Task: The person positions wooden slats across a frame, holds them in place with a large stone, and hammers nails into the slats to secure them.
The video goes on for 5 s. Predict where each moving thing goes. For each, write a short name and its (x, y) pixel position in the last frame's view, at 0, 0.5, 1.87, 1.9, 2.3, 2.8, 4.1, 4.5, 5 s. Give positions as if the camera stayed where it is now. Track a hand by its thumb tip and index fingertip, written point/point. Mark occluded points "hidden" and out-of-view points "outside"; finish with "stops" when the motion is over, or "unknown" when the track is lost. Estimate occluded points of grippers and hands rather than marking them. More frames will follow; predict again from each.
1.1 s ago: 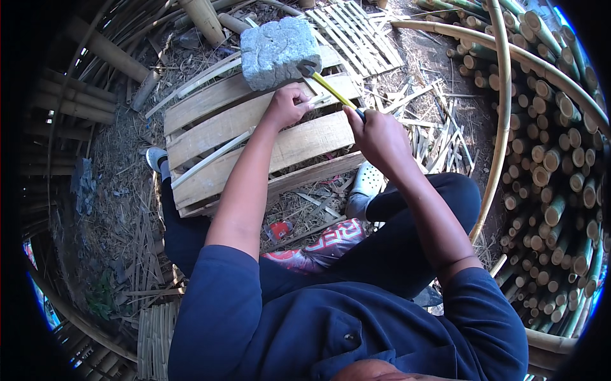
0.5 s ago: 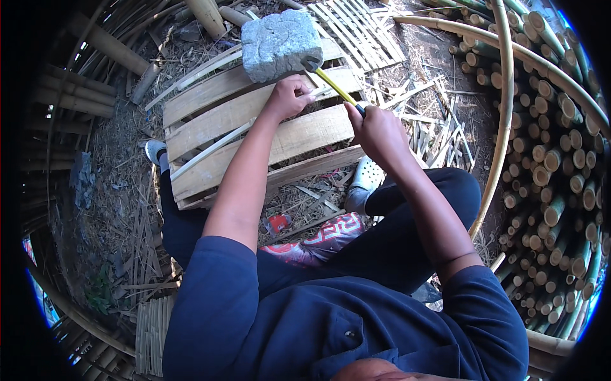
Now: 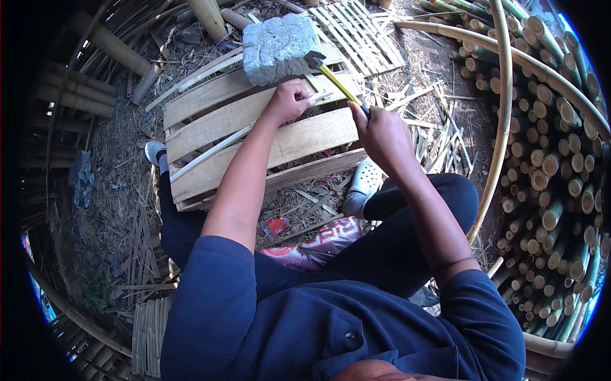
yellow-handled claw hammer: (337, 83) (337, 91) (340, 80) (339, 86) (341, 92) (340, 95) (344, 98) (339, 86) (337, 89)

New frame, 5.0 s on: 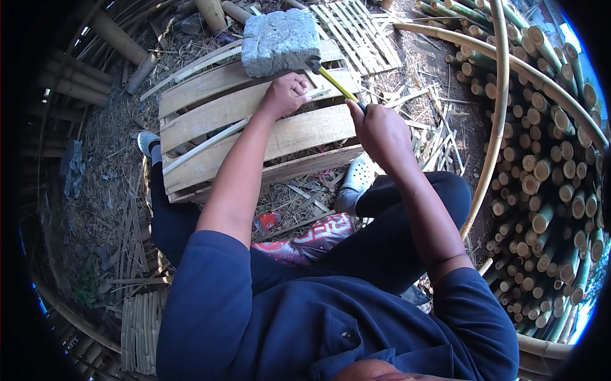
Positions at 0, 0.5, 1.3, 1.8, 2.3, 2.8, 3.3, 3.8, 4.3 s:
yellow-handled claw hammer: (337, 85) (336, 89) (340, 90) (373, 60) (392, 52) (388, 45) (381, 49) (370, 58) (354, 53)
long thin bamboo slat: (237, 127) (236, 127) (237, 129) (233, 127) (220, 131) (216, 130) (218, 135) (233, 130) (237, 129)
left hand: (308, 99)/(302, 96) (307, 97)/(300, 95) (307, 100)/(301, 98) (307, 96)/(305, 88) (299, 93)/(302, 87) (295, 82)/(296, 87) (301, 98)/(299, 90) (305, 96)/(300, 89) (306, 99)/(299, 95)
right hand: (350, 104)/(369, 128) (349, 106)/(369, 129) (353, 107)/(372, 130) (382, 84)/(390, 116) (398, 75)/(402, 106) (394, 70)/(399, 102) (389, 71)/(397, 106) (383, 79)/(394, 111) (369, 70)/(397, 103)

